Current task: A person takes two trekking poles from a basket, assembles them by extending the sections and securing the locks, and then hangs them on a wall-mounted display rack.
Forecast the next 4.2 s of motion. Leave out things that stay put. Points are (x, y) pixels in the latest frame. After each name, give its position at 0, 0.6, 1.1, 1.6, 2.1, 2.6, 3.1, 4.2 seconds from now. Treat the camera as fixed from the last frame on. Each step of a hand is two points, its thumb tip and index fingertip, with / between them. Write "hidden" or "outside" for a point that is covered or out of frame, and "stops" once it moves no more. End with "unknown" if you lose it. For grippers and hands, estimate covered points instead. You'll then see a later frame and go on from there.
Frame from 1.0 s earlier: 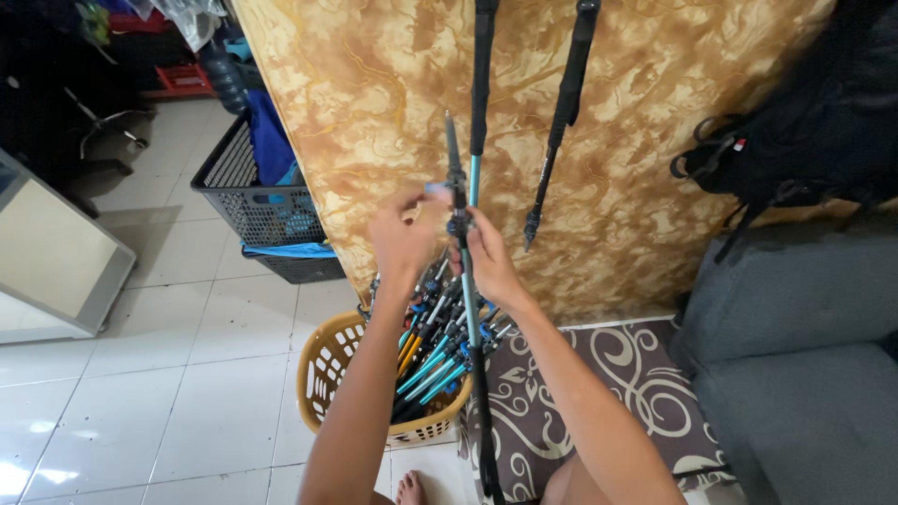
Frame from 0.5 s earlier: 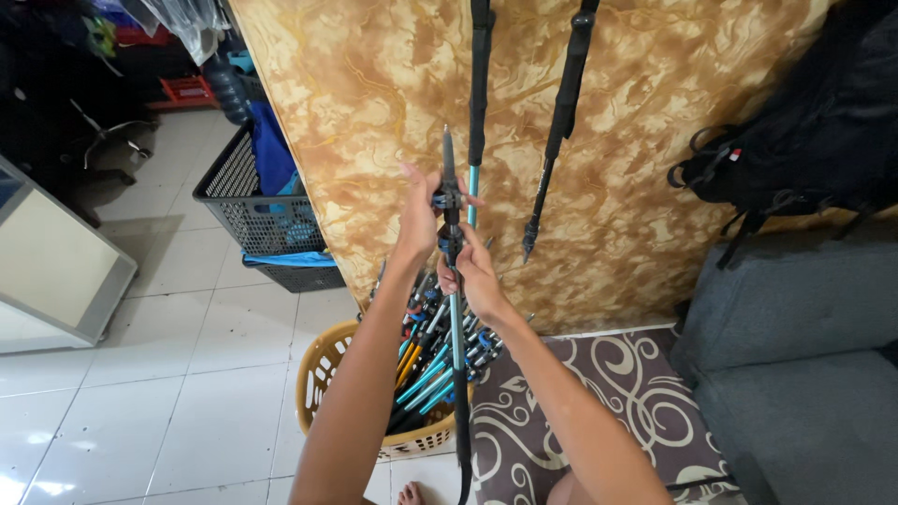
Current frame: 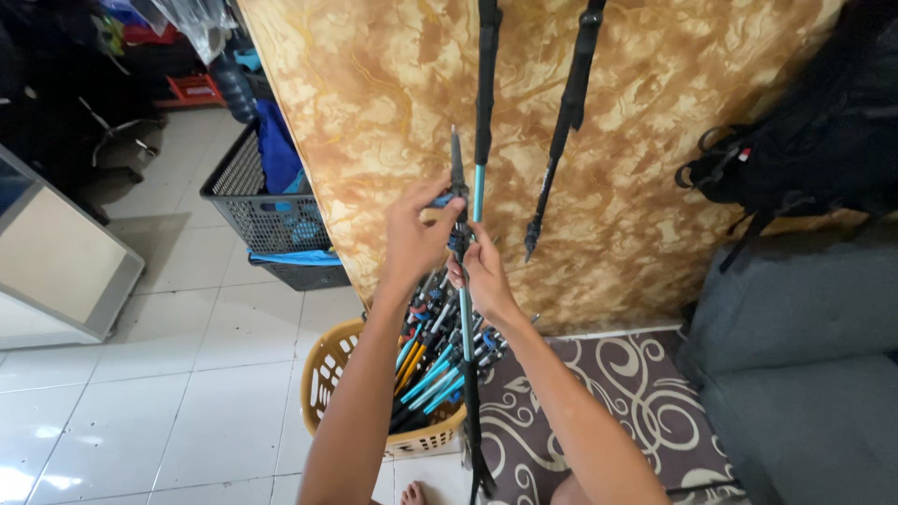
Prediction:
light blue trekking pole with black grip: (466, 320) (447, 327) (452, 332) (461, 327) (460, 328) (460, 328) (456, 318) (472, 299)
left hand: (468, 204)/(455, 171) (449, 228)/(432, 190) (458, 233)/(444, 191) (462, 228)/(444, 186) (465, 226)/(448, 183) (460, 222)/(443, 182) (453, 194)/(470, 179) (490, 279)/(457, 227)
right hand: (471, 238)/(457, 215) (449, 252)/(448, 246) (470, 208)/(467, 210) (475, 209)/(463, 209) (476, 208)/(466, 211) (477, 216)/(467, 213) (461, 237)/(449, 218) (464, 211)/(457, 196)

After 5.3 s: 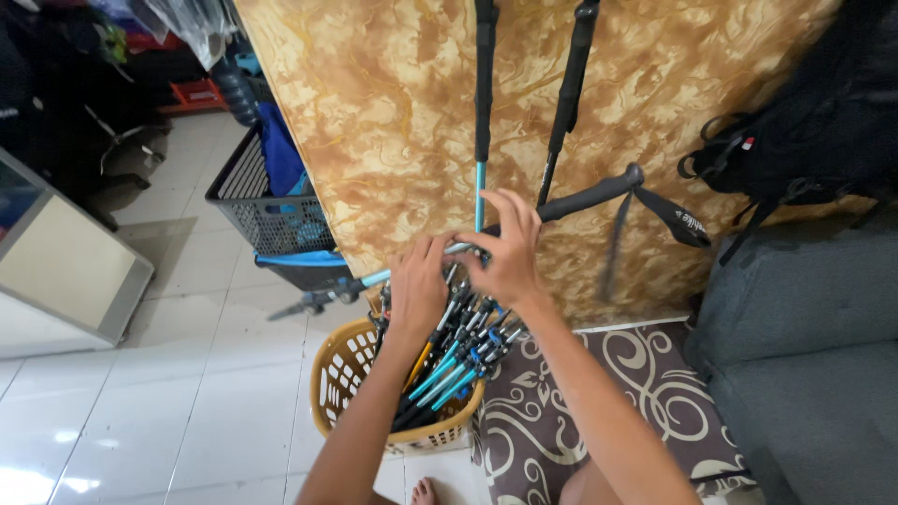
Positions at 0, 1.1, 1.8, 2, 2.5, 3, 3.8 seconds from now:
light blue trekking pole with black grip: (460, 250) (447, 282) (446, 276) (451, 270) (468, 215) (512, 122) (487, 148)
left hand: (442, 265)/(456, 241) (456, 265)/(457, 246) (457, 266)/(465, 246) (464, 262)/(476, 246) (469, 198)/(476, 181) (485, 134)/(489, 127) (479, 159)/(486, 159)
right hand: (455, 253)/(463, 243) (495, 159)/(506, 167) (537, 182)/(548, 176) (528, 134)/(503, 91) outside outside outside

